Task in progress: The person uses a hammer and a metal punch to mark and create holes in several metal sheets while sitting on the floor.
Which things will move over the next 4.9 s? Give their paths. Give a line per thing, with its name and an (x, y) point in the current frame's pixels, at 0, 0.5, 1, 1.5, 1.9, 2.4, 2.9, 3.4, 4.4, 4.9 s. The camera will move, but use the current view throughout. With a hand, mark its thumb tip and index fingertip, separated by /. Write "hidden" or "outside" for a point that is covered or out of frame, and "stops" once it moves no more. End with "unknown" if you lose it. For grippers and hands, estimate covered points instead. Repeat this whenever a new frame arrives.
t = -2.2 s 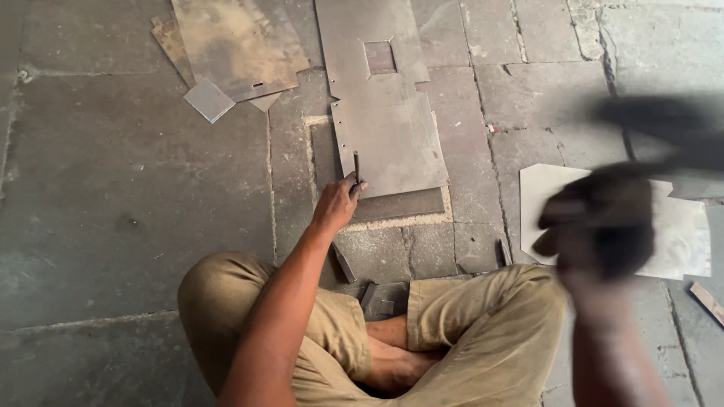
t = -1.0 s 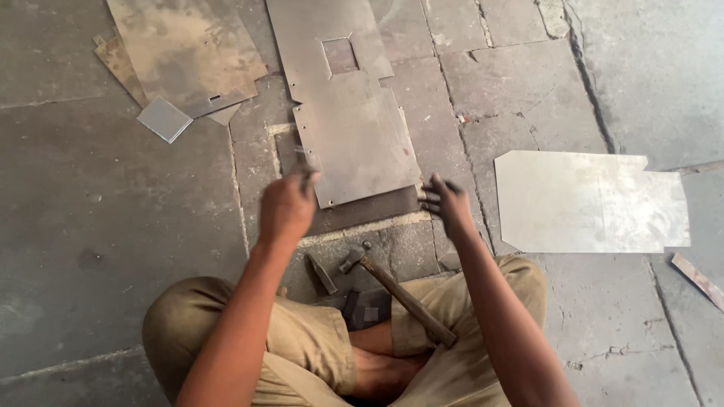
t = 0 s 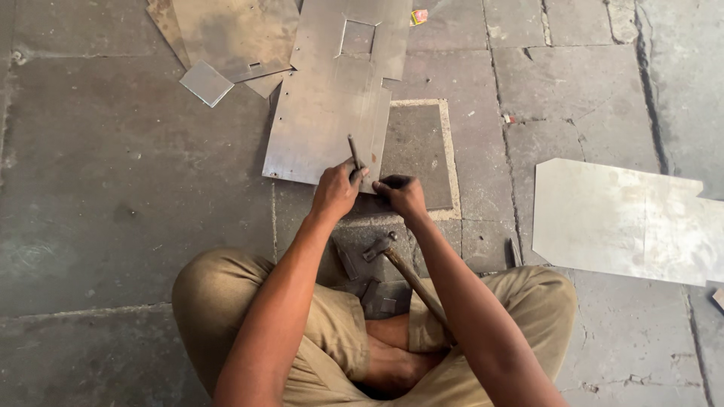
ball-peen hammer with wooden handle: (409, 278) (444, 204) (423, 240) (679, 180) (459, 301) (494, 162) (530, 128) (418, 263) (423, 284) (423, 284)
thin metal punch: (355, 156) (363, 158) (379, 162) (364, 169) (369, 167) (364, 174) (367, 181) (373, 176) (113, 141) (170, 218)
long metal sheet with square cutout: (351, 57) (348, 55) (348, 55) (348, 55) (348, 55) (348, 55) (348, 55) (348, 55) (295, 99) (339, 109)
left hand: (366, 168)/(363, 170) (370, 174)/(364, 167) (367, 177)/(368, 169) (366, 180)/(364, 173) (370, 179)/(366, 174) (367, 184)/(366, 173) (369, 188)/(368, 182) (361, 191)/(364, 177) (141, 188)/(125, 181) (189, 221)/(190, 229)
right hand: (373, 178)/(377, 180) (453, 245)/(462, 232) (429, 236)/(431, 220) (651, 189)/(592, 180) (446, 221)/(448, 221) (496, 207)/(509, 185) (499, 187)/(509, 189) (412, 283)/(421, 283) (457, 129)/(449, 135) (459, 79)/(455, 83)

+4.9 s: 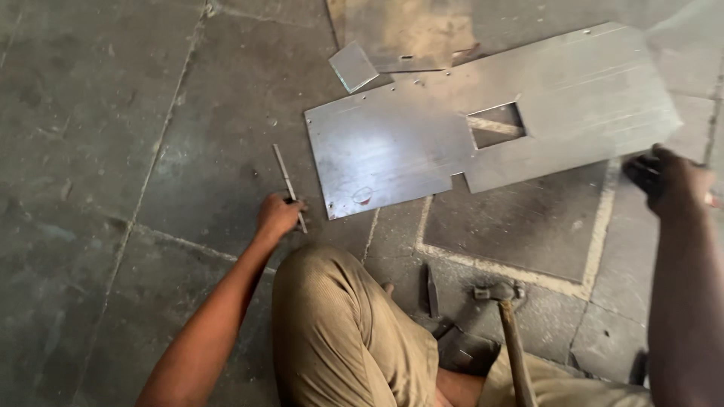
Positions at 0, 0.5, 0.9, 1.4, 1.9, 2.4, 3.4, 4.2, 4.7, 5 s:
ball-peen hammer with wooden handle: (512, 345) (512, 345) (512, 345) (512, 345) (512, 345) (512, 345) outside (579, 288) (516, 369) (516, 369)
thin metal punch: (290, 189) (257, 173) (307, 181) (372, 192) (501, 220) (438, 165) (516, 212) (515, 228) (415, 180) (356, 198)
long metal sheet with square cutout: (481, 127) (466, 113) (451, 99) (403, 103) (407, 105) (419, 133) (408, 129) (408, 129) (411, 129) (435, 131)
left hand: (303, 197)/(302, 203) (280, 191)/(282, 187) (329, 298)/(325, 285) (365, 215)/(367, 196) (489, 229)/(482, 210) (472, 178)/(471, 179) (511, 226)/(509, 217) (509, 230)/(511, 219) (433, 181)/(434, 187) (384, 181)/(387, 185)

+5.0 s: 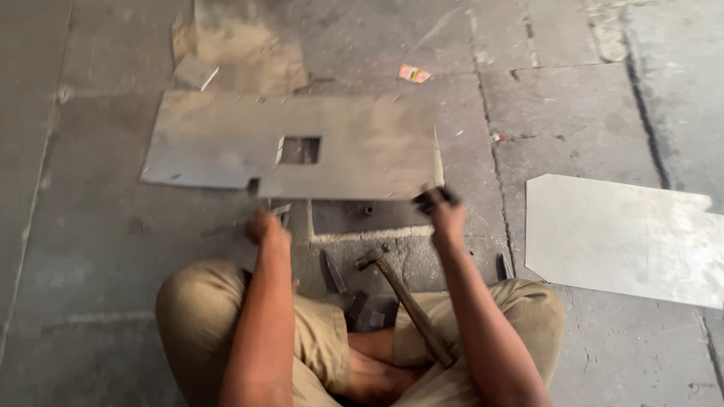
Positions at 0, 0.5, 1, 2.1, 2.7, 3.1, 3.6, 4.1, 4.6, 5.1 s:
ball-peen hammer with wooden handle: (409, 305) (409, 305) (396, 288) (665, 241) (409, 298) (408, 297) (408, 297) (430, 245) (420, 219) (424, 207)
thin metal punch: (249, 224) (334, 204) (341, 186) (379, 202) (353, 200) (298, 201) (329, 215) (365, 189) (360, 189) (379, 202)
long metal sheet with square cutout: (292, 145) (373, 160) (373, 163) (373, 163) (373, 163) (378, 161) (402, 167) stops
left hand: (270, 201)/(275, 204) (348, 212)/(349, 216) (354, 206)/(350, 210) (383, 205)/(380, 198) (360, 198)/(361, 204) (321, 193)/(322, 198) (350, 212)/(353, 214) (375, 197)/(373, 195) (376, 202)/(376, 197) (382, 206)/(378, 198)
right hand: (426, 186)/(424, 190) (507, 202)/(512, 203) (395, 296)/(408, 288) (519, 224)/(517, 219) (397, 301)/(407, 307) (393, 299)/(404, 305) (394, 299)/(404, 304) (431, 274)/(446, 276) (452, 238)/(460, 235) (460, 242)/(464, 242)

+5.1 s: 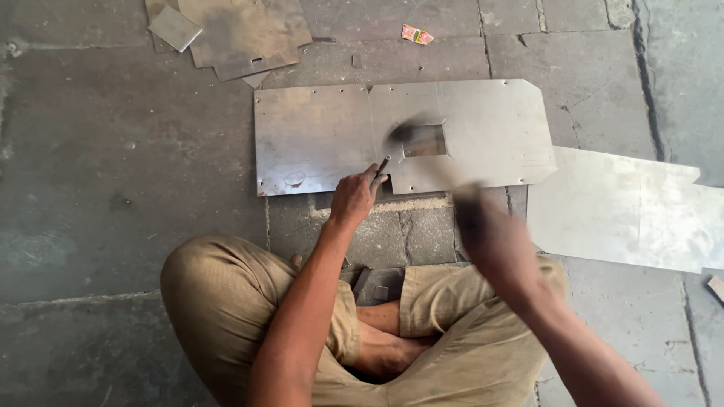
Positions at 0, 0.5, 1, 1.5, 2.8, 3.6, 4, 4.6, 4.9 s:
ball-peen hammer with wooden handle: (443, 175) (412, 256) (414, 258) (416, 254) (440, 221) (419, 247) (431, 232) (435, 185) (687, 196)
thin metal punch: (379, 172) (297, 196) (327, 189) (334, 162) (347, 173) (322, 193) (340, 162) (379, 173) (375, 169)
long metal sheet with square cutout: (404, 137) (403, 136) (425, 132) (426, 131) (426, 131) (452, 130) stops
left hand: (383, 176)/(377, 167) (312, 182)/(318, 188) (346, 183)/(345, 184) (357, 176)/(357, 180) (356, 170)/(359, 172) (342, 186)/(343, 187) (359, 174)/(360, 178) (379, 173)/(376, 167) (379, 175)/(376, 171)
right hand: (470, 211)/(473, 212) (404, 276)/(413, 277) (404, 273)/(414, 278) (409, 270)/(420, 266) (439, 252)/(451, 248) (417, 269)/(427, 268) (426, 257)/(437, 254) (463, 219)/(472, 213) (536, 203)/(549, 201)

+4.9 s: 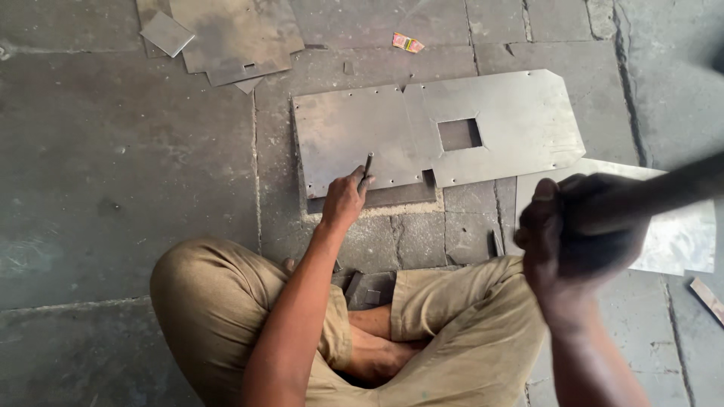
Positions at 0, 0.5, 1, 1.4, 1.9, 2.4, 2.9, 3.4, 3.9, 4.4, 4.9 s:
ball-peen hammer with wooden handle: (662, 192) (477, 214) (430, 207) (534, 155) (459, 175) (513, 174) (454, 189) (581, 210) (396, 186) (523, 203) (388, 189)
thin metal punch: (366, 172) (367, 166) (364, 236) stops
long metal sheet with square cutout: (439, 133) (439, 133) (437, 134) (412, 118) (404, 117) (393, 114) (394, 113) (401, 111) (399, 111) (409, 109) (411, 108)
left hand: (371, 178)/(367, 175) (359, 194)/(353, 196) (317, 155)/(293, 154) (304, 152)/(273, 143) (305, 153)/(278, 146) (287, 143)/(257, 136) (287, 143)/(258, 137) (307, 151)/(278, 149) (308, 149)/(280, 146) (322, 151)/(295, 150) (321, 151)/(295, 148)
right hand: (521, 201)/(533, 199) (457, 247)/(470, 248) (419, 233)/(430, 230) (483, 199)/(487, 196) (444, 210)/(453, 218) (468, 210)/(480, 208) (445, 219)/(456, 225) (470, 207)/(470, 200) (400, 210)/(413, 213) (441, 202)/(441, 196) (396, 213)/(408, 215)

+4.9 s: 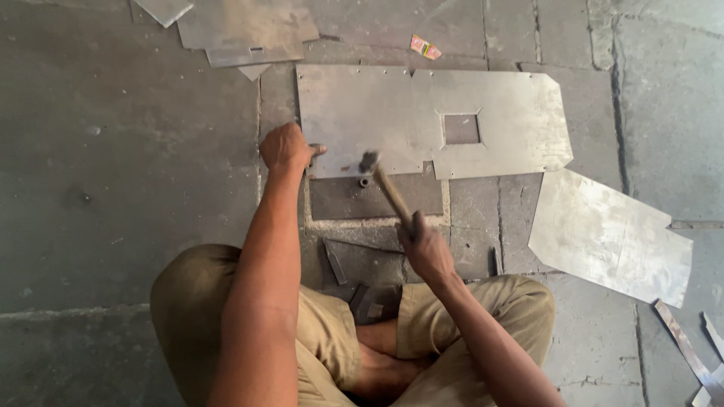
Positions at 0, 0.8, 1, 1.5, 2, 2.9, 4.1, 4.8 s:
ball-peen hammer with wooden handle: (395, 200) (389, 215) (394, 219) (414, 241) (626, 154) (458, 140) (407, 167) (391, 173)
long metal sheet with square cutout: (437, 123) (464, 128) (464, 129) (470, 128) (449, 165) (449, 166) (453, 168) (460, 161)
left hand: (324, 152)/(296, 146) (352, 167)/(327, 158) (352, 169)/(326, 160) (366, 178)/(345, 182) (367, 200)/(353, 183) (385, 214)/(372, 164) (385, 212)/(371, 175) (396, 203)/(382, 168)
right hand: (402, 227)/(412, 228) (405, 243)/(415, 243) (403, 255)/(415, 254) (418, 277)/(426, 278) (556, 209)/(554, 206) (452, 178)/(462, 183) (414, 199)/(428, 200) (402, 193)/(408, 189)

